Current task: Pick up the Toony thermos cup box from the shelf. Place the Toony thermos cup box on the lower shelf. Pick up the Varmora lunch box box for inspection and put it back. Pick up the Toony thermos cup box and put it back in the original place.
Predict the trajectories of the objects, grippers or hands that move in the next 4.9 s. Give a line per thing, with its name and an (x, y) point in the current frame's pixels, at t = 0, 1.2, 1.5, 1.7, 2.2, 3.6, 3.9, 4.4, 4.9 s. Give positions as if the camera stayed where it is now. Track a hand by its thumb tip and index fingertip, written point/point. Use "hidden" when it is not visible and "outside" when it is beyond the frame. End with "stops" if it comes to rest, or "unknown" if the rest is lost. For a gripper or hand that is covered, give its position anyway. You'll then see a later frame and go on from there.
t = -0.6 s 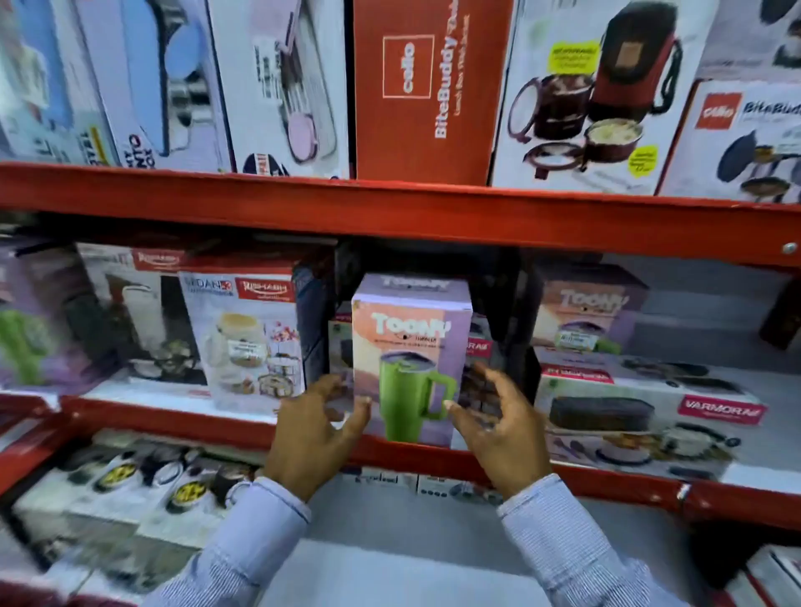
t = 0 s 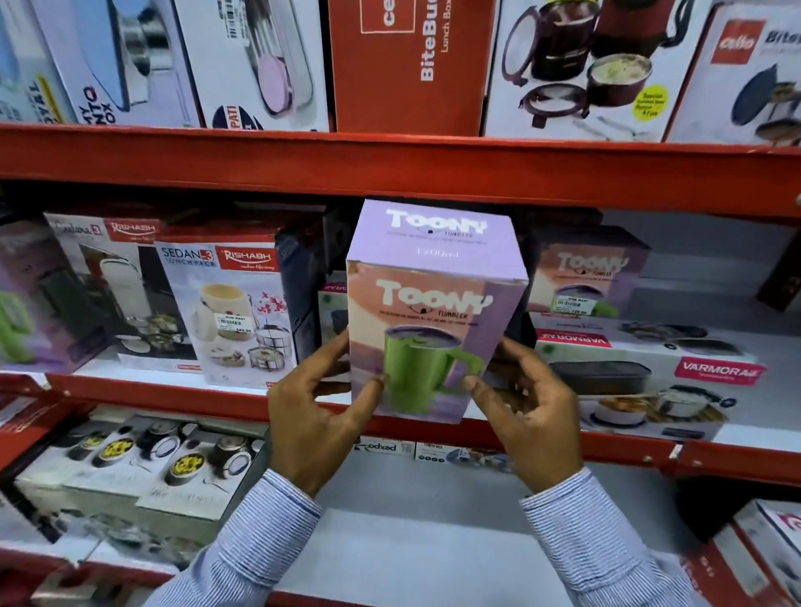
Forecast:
purple Toony tumbler box: (432, 313) (466, 526) (466, 526) (466, 526) (466, 526) (466, 526) (466, 526) (456, 534) (505, 484)
Varmora lunch box carton: (645, 379) (645, 379) (645, 379) (645, 379) (592, 322) (395, 357) stops
left hand: (379, 374)/(356, 333) (394, 571)/(400, 536) (479, 441)/(475, 420) (551, 400)/(521, 357) (496, 331)/(458, 289) (319, 376)/(300, 357) (304, 409)/(285, 391) (432, 577)/(412, 513) (461, 531)/(428, 462)
right hand: (468, 379)/(488, 331) (501, 583)/(506, 541) (687, 473)/(695, 453) (745, 412)/(784, 397) (733, 368)/(749, 340) (490, 387)/(490, 372) (536, 418)/(533, 404) (491, 583)/(490, 523) (550, 544)/(558, 484)

